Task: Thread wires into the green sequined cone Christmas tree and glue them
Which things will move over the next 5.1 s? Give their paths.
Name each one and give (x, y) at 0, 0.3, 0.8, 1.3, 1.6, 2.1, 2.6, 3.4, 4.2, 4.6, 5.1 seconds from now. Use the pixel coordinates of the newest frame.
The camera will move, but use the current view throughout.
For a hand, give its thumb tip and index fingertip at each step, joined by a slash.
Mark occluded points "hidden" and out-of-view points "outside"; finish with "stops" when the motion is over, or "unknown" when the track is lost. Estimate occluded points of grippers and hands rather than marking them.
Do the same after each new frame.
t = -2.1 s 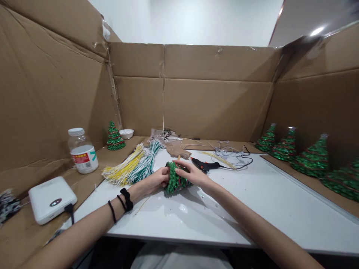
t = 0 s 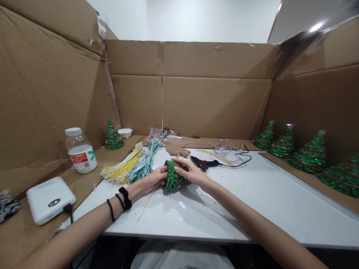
wooden-handled awl: (178, 155) (178, 155) (178, 155) (178, 155) (178, 155) (178, 155) (178, 155) hidden (184, 157) stops
small cardboard scrap: (176, 149) (176, 149) (176, 149) (176, 149) (176, 149) (176, 149) (176, 149) (175, 147) (170, 158) (173, 157) (177, 156)
long yellow and white wire: (147, 203) (146, 204) (147, 203) (149, 202) (149, 201) (149, 202) (149, 196) (146, 199) (144, 200) (145, 200) (142, 198)
left hand: (176, 176)/(176, 174) (176, 177)/(178, 172) (176, 177)/(177, 171) (176, 177)/(178, 173) (174, 177)/(176, 173) (175, 176)/(175, 174) (175, 177)/(174, 174) (173, 176)/(175, 175) (171, 176)/(171, 176) (172, 177)/(173, 178) (164, 164)/(172, 164)
right hand: (172, 168)/(169, 160) (172, 169)/(169, 160) (172, 168)/(169, 161) (174, 166)/(169, 161) (173, 168)/(169, 161) (173, 168)/(170, 160) (198, 144)/(193, 154) (174, 159)/(178, 162) (181, 157)/(185, 163) unknown

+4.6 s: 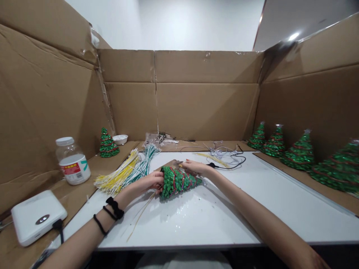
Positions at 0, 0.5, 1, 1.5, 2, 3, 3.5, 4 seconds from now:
wooden-handled awl: (181, 163) (182, 163) (192, 149) (197, 146) (199, 155) (207, 175) (208, 173) (207, 176)
long yellow and white wire: (141, 211) (139, 208) (145, 207) (145, 208) (151, 208) (148, 212) stops
left hand: (168, 183)/(170, 184) (160, 171)/(168, 170) (162, 169)/(167, 171) (160, 161)/(162, 171) (169, 163)/(175, 170) (171, 171)/(170, 179) stops

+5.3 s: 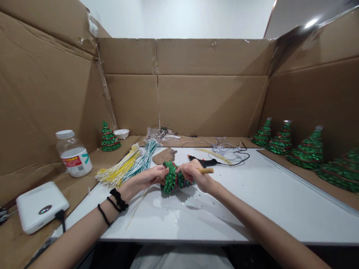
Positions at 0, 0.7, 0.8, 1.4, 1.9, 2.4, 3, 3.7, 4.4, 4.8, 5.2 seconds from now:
wooden-handled awl: (206, 171) (201, 170) (199, 170) (195, 169) hidden hidden (209, 175) (228, 177) stops
long yellow and white wire: (140, 202) (144, 205) (144, 205) (143, 205) (153, 182) (163, 184) (176, 186) hidden hidden hidden hidden
short yellow and white wire: hidden hidden hidden hidden hidden hidden hidden (213, 154) (213, 154) (208, 127) (182, 165)
left hand: (170, 170)/(173, 176) (173, 169)/(176, 173) (172, 170)/(176, 173) (173, 170)/(172, 176) (169, 162)/(163, 161) (174, 170)/(176, 171) (170, 169)/(171, 174) (163, 146)/(165, 148) (176, 154)/(173, 161) (176, 151)/(180, 159) (176, 147)/(180, 155)
right hand: (184, 167)/(193, 180) (182, 168)/(192, 176) (181, 167)/(191, 176) (178, 167)/(187, 176) (193, 157)/(197, 173) (189, 159)/(192, 177) (183, 168)/(192, 184) (228, 171)/(222, 171) (219, 157)/(218, 158) (215, 138)/(212, 139) (185, 158)/(187, 163)

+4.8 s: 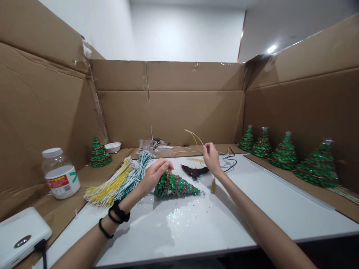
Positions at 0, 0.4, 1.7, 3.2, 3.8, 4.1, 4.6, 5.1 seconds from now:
short yellow and white wire: (197, 137) (174, 176) (176, 169) (178, 171) stops
left hand: (168, 163)/(172, 171) (167, 160)/(172, 167) (179, 169)/(175, 176) (177, 169)/(178, 181) stops
right hand: (205, 147)/(202, 149) (176, 169)/(179, 174) (177, 168)/(178, 172) (180, 163)/(182, 169) (177, 169)/(178, 175) (178, 170)/(180, 176) (180, 169)/(183, 174) (177, 167)/(177, 171)

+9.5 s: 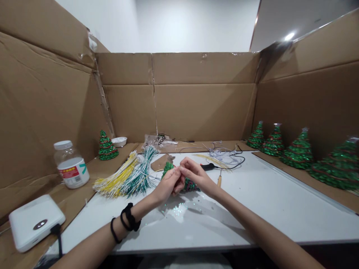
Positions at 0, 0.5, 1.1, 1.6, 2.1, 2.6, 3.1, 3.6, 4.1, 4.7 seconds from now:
right hand: (181, 168)/(183, 172) (181, 170)/(183, 171) (184, 164)/(184, 172) (182, 169)/(184, 172) (183, 168)/(181, 172) (182, 171)/(185, 177) (182, 171)/(186, 176) (185, 164)/(184, 166) (179, 169)/(177, 169) (181, 171)/(173, 173)

